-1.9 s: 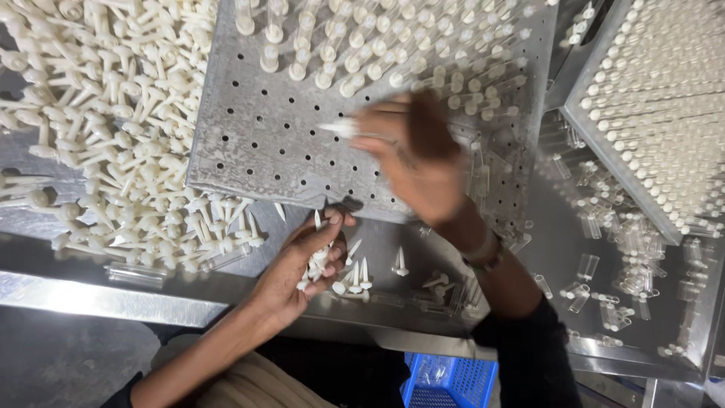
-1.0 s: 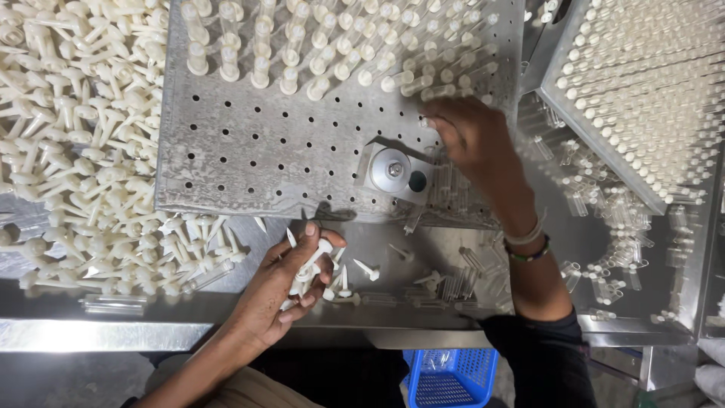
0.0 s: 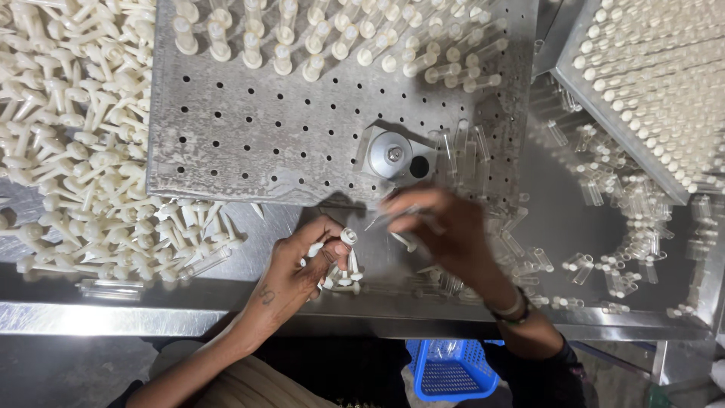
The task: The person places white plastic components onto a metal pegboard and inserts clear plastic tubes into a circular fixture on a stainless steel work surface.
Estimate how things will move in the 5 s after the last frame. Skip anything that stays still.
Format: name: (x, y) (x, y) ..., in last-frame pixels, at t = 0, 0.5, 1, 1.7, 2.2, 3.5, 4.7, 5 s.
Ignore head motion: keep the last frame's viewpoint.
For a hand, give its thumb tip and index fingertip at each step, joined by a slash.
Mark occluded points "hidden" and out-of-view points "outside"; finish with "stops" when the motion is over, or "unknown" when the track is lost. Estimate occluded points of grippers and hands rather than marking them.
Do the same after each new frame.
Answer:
handful of white plastic spikes: (317, 255) (304, 241) (311, 257) (311, 267) (320, 262) (323, 266) (310, 247) (309, 252)
white plastic spike: (348, 237) (347, 200) (309, 100) stops
clear plastic tube: (391, 212) (379, 195) (355, 156) (317, 94) stops
white plastic spike: hidden hidden hidden hidden (349, 240) hidden (275, 94) (275, 94)
clear plastic tube: hidden hidden hidden (485, 164) (424, 164) hidden (279, 84) (279, 84)
left hand: (345, 246)/(346, 247) (330, 234)/(336, 231) (327, 247)/(334, 229) (326, 233)/(353, 232) (350, 248)/(356, 241) (332, 250)/(344, 235) (334, 242)/(338, 218) (339, 247)/(338, 236)
right hand: (394, 218)/(394, 204) (395, 183)/(381, 179) (343, 117)/(311, 83) (472, 158)/(478, 144) (421, 176)/(427, 161) (303, 101)/(278, 78) (424, 184)/(431, 171) (417, 182)/(427, 165)

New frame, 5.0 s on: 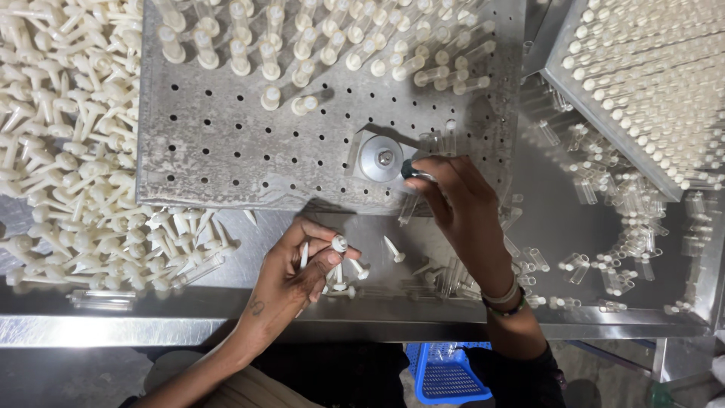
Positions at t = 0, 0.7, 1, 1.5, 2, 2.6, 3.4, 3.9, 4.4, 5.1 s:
handful of white plastic spikes: (306, 256) (262, 239) hidden hidden hidden hidden hidden hidden hidden hidden
white plastic spike: (339, 244) (297, 213) (276, 171) (239, 96) stops
clear plastic tube: (420, 173) (336, 202) (302, 161) (239, 84) stops
handful of white plastic spikes: hidden hidden hidden (33, 122) (5, 174) (266, 258) (295, 263) (297, 266) (296, 277) (304, 269)
white plastic spike: hidden hidden hidden hidden hidden (285, 228) (304, 211) (206, 96) stops
clear plastic tube: hidden hidden hidden hidden (464, 119) (414, 171) (333, 212) (268, 154) (197, 91) (197, 91)
left hand: (336, 251)/(334, 239) (285, 231)/(290, 208) (64, 154)/outside (61, 135)/(24, 116) outside (261, 231)/(278, 218) (293, 226)/(310, 235) (274, 222)/(311, 227) (303, 238)/(324, 231) (305, 238)/(327, 227)
right hand: (411, 184)/(420, 167) (333, 201)/(327, 192) (267, 104)/(246, 97) (431, 108)/(412, 91) (450, 134)/(467, 103) (409, 185)/(415, 170) (323, 218)/(329, 202) (215, 98)/(202, 84) (446, 143)/(439, 129) (429, 186)/(430, 175)

